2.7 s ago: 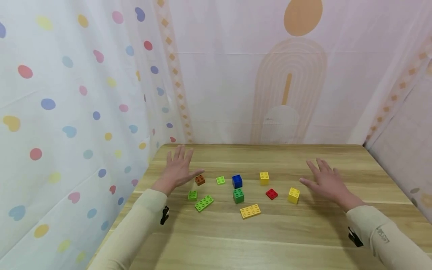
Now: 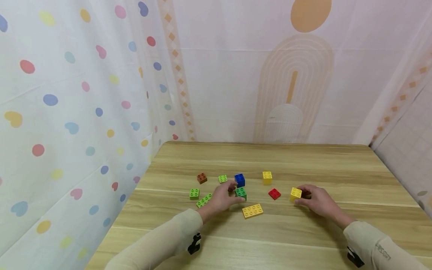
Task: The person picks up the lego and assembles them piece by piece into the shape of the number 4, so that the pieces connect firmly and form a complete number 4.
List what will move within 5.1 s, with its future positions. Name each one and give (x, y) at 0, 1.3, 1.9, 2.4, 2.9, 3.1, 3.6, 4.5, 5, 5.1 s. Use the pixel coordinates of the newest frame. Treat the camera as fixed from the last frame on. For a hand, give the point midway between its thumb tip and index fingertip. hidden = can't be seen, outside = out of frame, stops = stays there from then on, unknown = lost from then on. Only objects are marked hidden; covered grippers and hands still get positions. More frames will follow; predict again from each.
dark green square brick: (241, 194) (240, 188) (240, 180) (253, 178) (258, 181) (260, 182) (263, 185) stops
yellow square brick: (296, 195) (273, 193) (263, 194) (263, 194) (263, 194) (263, 194) stops
left hand: (231, 190) (230, 187) (232, 178) (243, 176) (248, 180) (250, 182) (254, 184) stops
right hand: (283, 195) (261, 191) (252, 192) stops

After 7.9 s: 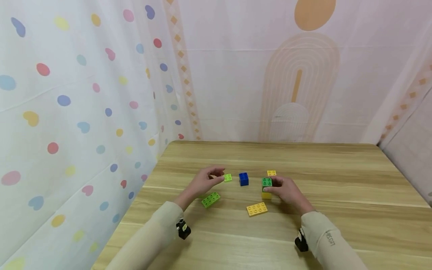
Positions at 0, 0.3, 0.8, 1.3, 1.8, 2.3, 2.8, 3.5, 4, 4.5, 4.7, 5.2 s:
long lime green plate: (211, 200) (211, 200) (211, 200) (211, 200) (211, 199) (211, 198) (219, 185) (242, 174) (251, 172) (258, 175) (260, 177) (263, 180)
left hand: (215, 172) (205, 179) (198, 192) (198, 198) (202, 201) (201, 200) (208, 186) (231, 175) (239, 172) (246, 176) (248, 177) (250, 179)

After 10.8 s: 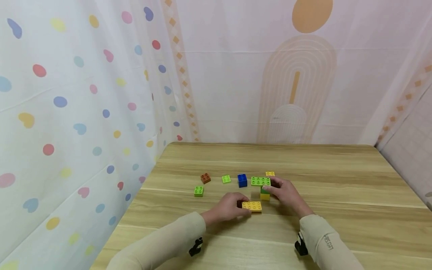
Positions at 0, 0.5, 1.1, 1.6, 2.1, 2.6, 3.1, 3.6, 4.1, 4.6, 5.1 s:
long yellow plate: (252, 206) (249, 200) (243, 191) (239, 181) (243, 176) (248, 175) (252, 178) stops
left hand: (240, 207) (237, 201) (232, 191) (228, 181) (232, 177) (237, 176) (240, 178) stops

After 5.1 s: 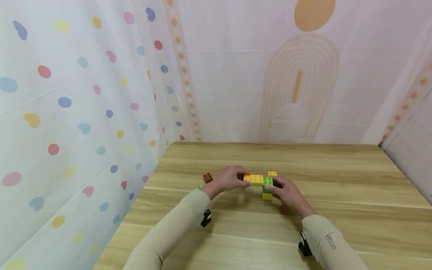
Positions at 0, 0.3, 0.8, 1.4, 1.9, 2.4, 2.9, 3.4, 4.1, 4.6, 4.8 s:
left hand: (242, 179) (242, 179) (226, 161) (205, 163) (217, 175) (220, 176) (219, 176) (219, 179) (217, 175) (218, 172) (221, 174)

